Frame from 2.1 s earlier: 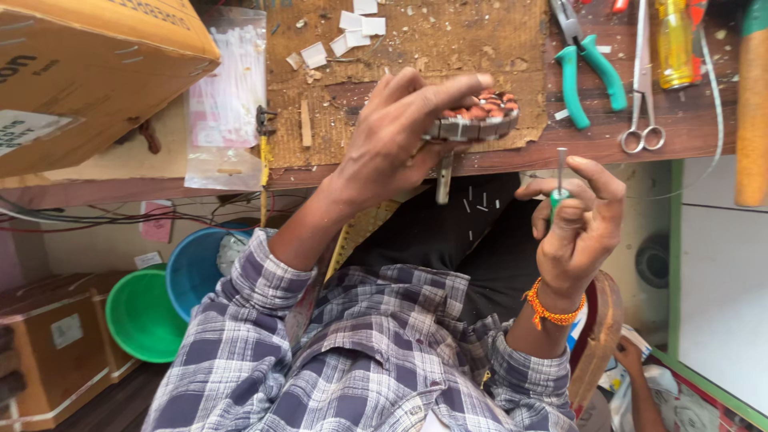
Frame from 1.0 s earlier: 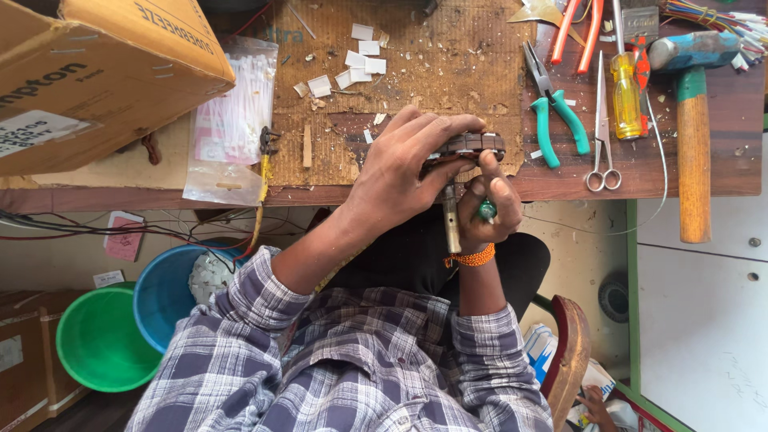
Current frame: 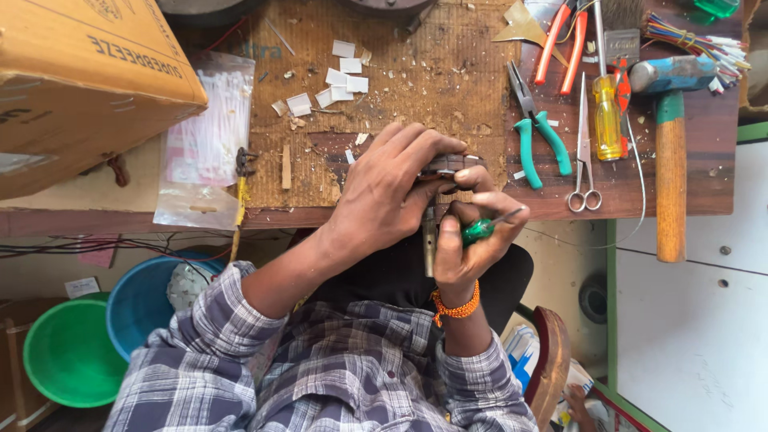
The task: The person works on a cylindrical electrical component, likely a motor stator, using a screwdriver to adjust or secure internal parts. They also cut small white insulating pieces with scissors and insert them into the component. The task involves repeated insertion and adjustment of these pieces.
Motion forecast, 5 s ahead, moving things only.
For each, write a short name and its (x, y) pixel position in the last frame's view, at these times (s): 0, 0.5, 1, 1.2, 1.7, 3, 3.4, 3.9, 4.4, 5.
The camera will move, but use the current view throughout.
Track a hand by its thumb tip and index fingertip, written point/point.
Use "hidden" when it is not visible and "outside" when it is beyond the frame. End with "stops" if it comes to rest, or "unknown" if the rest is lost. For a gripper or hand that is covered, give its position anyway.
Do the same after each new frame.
copper-wound motor stator with shaft: (442, 167) (436, 170) (438, 171) (438, 173) (438, 169) (436, 183) stops
green-handled screwdriver: (482, 229) (495, 222) (505, 234) (505, 232) (504, 220) (507, 207) (502, 204) (502, 204) (502, 208) (504, 210)
left hand: (437, 183)/(454, 145) (440, 184)/(447, 151) (443, 187)/(450, 155) (444, 190)/(452, 156) (441, 184)/(448, 155) (440, 200)/(453, 167) stops
right hand: (451, 212)/(487, 191) (501, 219)/(499, 202) (484, 220)/(495, 197) (487, 226)/(493, 197) (481, 212)/(482, 186) (485, 212)/(490, 186) (487, 209)/(487, 187) (491, 211)/(486, 188) (487, 216)/(485, 190) (489, 209)/(486, 186)

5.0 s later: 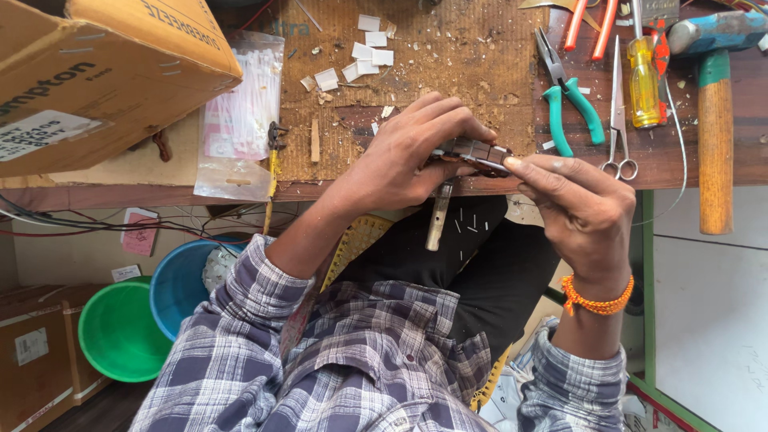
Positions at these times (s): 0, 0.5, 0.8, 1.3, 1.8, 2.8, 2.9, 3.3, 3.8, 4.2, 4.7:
copper-wound motor stator with shaft: (462, 155) (472, 135) (470, 135) (462, 159) (472, 167) (473, 162) (471, 167) (464, 164) (469, 130) (470, 112) (471, 111)
green-handled screwdriver: (533, 180) (540, 173) (570, 161) (541, 182) (534, 193) (561, 253) (536, 253) (483, 268) (534, 266) (592, 253) (628, 164)
left hand: (463, 169)/(482, 136) (479, 153)/(486, 116) (472, 151)/(479, 112) (462, 177)/(471, 141) (462, 182)/(470, 147) (457, 206)/(477, 173) (452, 212)/(478, 183) (443, 206)/(464, 176) (459, 144)/(475, 102) (487, 129)/(486, 78) (493, 132)/(483, 85)
right hand: (517, 181)/(514, 156) (517, 170)/(523, 135) (565, 150)/(565, 129) (515, 179)/(533, 137) (488, 181)/(516, 161) (550, 238)/(545, 228) (525, 244)/(522, 239) (470, 265)/(484, 248) (512, 274)/(527, 252) (595, 263)/(582, 233) (634, 177)/(611, 138)

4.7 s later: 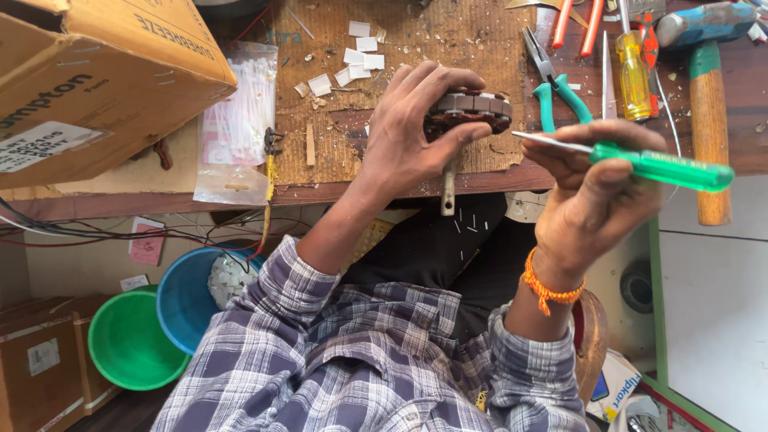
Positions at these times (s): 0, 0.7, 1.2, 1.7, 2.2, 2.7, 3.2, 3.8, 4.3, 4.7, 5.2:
copper-wound motor stator with shaft: (463, 110) (467, 115) (470, 113) (468, 116) (471, 111) (479, 119) (460, 129) (446, 112) (446, 112) (431, 124) (431, 129)
green-handled screwdriver: (618, 156) (569, 126) (542, 155) (554, 124) (563, 140) (546, 173) (578, 155) (542, 127) (537, 143) (523, 139) (527, 154)
left hand: (486, 131)/(474, 84) (494, 133)/(480, 94) (492, 130)/(483, 93) (494, 137)/(485, 96) (498, 132)/(486, 93) (500, 139)/(492, 99) (479, 149)/(470, 111) (464, 134)/(466, 82) (463, 129)/(475, 79) (455, 148)/(462, 76) (457, 150)/(459, 105)
right hand: (623, 169)/(601, 132) (552, 139)/(545, 104) (512, 151)/(517, 129) (537, 130)/(547, 83) (549, 140)/(559, 108) (523, 165)/(541, 147) (587, 163)/(577, 133) (534, 132)/(530, 106) (520, 137)/(516, 122) (517, 140)/(511, 114) (513, 158)/(516, 127)

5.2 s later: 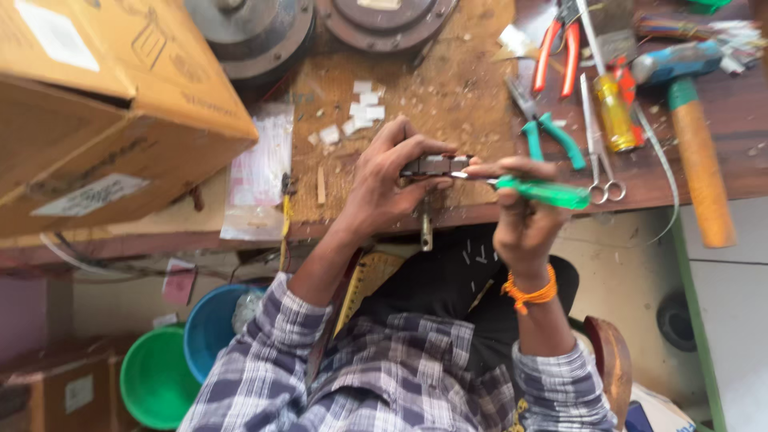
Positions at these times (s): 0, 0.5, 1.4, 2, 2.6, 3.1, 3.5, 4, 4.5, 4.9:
copper-wound motor stator with shaft: (430, 168) (433, 173) (442, 190) (444, 190) (448, 193) (443, 190) (443, 193) (441, 189) (434, 186) (424, 166)
green-handled screwdriver: (517, 186) (502, 215) (536, 226) (531, 234) (524, 235) (523, 193) (517, 203) (521, 189) (513, 173) (559, 191)
left hand: (454, 186)/(453, 145) (448, 191)/(445, 153) (451, 226)/(465, 182) (454, 233)/(464, 185) (462, 238)/(470, 200) (457, 219)/(461, 179) (448, 222)/(464, 183) (446, 212)/(461, 173) (446, 206)/(457, 165) (426, 182)/(428, 137)
right hand: (503, 190)/(507, 162) (485, 210)/(492, 194) (531, 227)/(530, 208) (518, 235)/(524, 217) (504, 236)/(513, 216) (503, 193)/(515, 170) (498, 205)/(508, 181) (497, 189)/(508, 167) (502, 177)/(503, 155) (567, 191)/(554, 175)

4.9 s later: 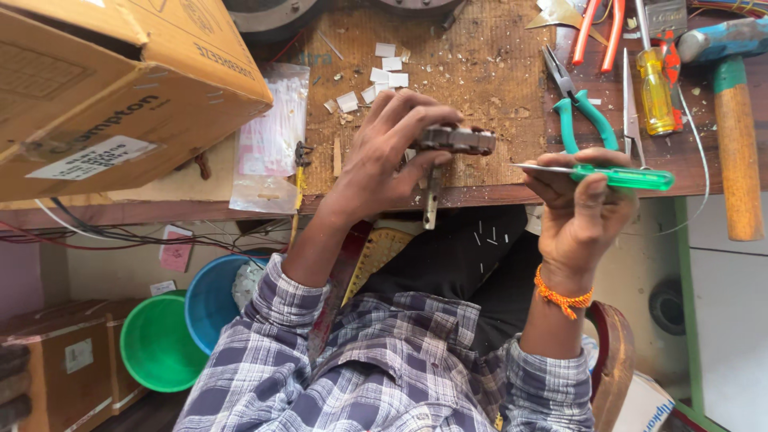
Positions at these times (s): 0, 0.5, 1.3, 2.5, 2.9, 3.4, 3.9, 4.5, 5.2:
copper-wound motor stator with shaft: (448, 140) (444, 139) (442, 149) (447, 152) (448, 145) (447, 151) (448, 161) (451, 163) (447, 145)
green-handled screwdriver: (588, 174) (538, 154) (489, 187) (519, 188) (520, 189) (520, 191) (562, 196) (539, 189) (640, 194)
left hand: (448, 158)/(455, 109) (457, 152)/(461, 114) (453, 169)/(458, 125) (463, 170)/(468, 129) (464, 164)/(466, 122) (459, 172)/(465, 130) (454, 187)/(474, 146) (461, 199)/(476, 166) (453, 171)/(447, 125)
right hand: (599, 174)/(584, 157) (543, 153)/(530, 137) (466, 184)/(476, 164) (506, 185)/(507, 171) (510, 192)/(510, 171) (512, 194)/(519, 172) (568, 205)/(558, 180) (522, 187)/(527, 173) (654, 198)/(632, 179)

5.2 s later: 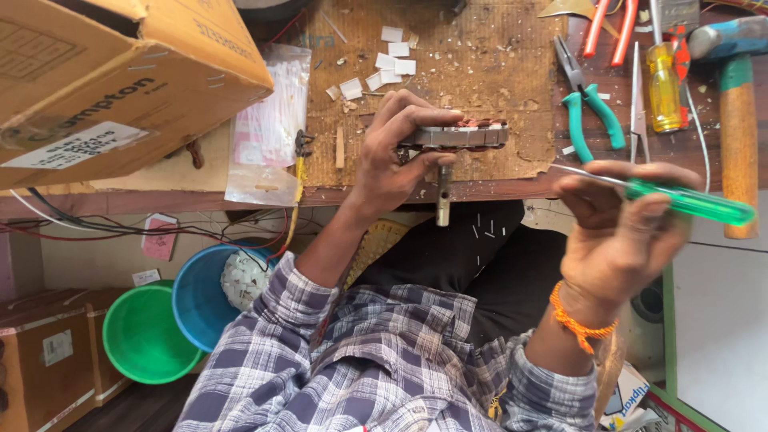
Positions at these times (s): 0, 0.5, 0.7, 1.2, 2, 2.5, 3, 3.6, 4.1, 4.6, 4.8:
copper-wound motor stator with shaft: (452, 137) (458, 136) (458, 135) (461, 130) (473, 124) (468, 131) (470, 130) (468, 125) (467, 125) (470, 126) (474, 134)
green-handled screwdriver: (648, 192) (563, 164) (564, 166) (562, 156) (539, 178) (576, 158) (572, 150) (564, 140) (563, 146) (574, 152) (587, 158)
left hand: (457, 164)/(453, 116) (460, 161)/(455, 115) (459, 160)/(455, 113) (469, 158)/(466, 107) (474, 147)/(496, 99) (479, 156)/(492, 104) (485, 153)/(497, 102) (484, 147)/(495, 98) (482, 147)/(495, 100) (485, 147)/(495, 101) (486, 155)/(502, 108)
right hand: (663, 197)/(639, 177) (567, 174)/(551, 148) (568, 175)/(552, 149) (553, 162)/(545, 137) (525, 181)/(530, 158) (579, 165)/(565, 144) (577, 158)/(567, 135) (576, 144)/(558, 126) (575, 149)/(560, 130) (578, 151)/(572, 133) (604, 162)/(591, 140)

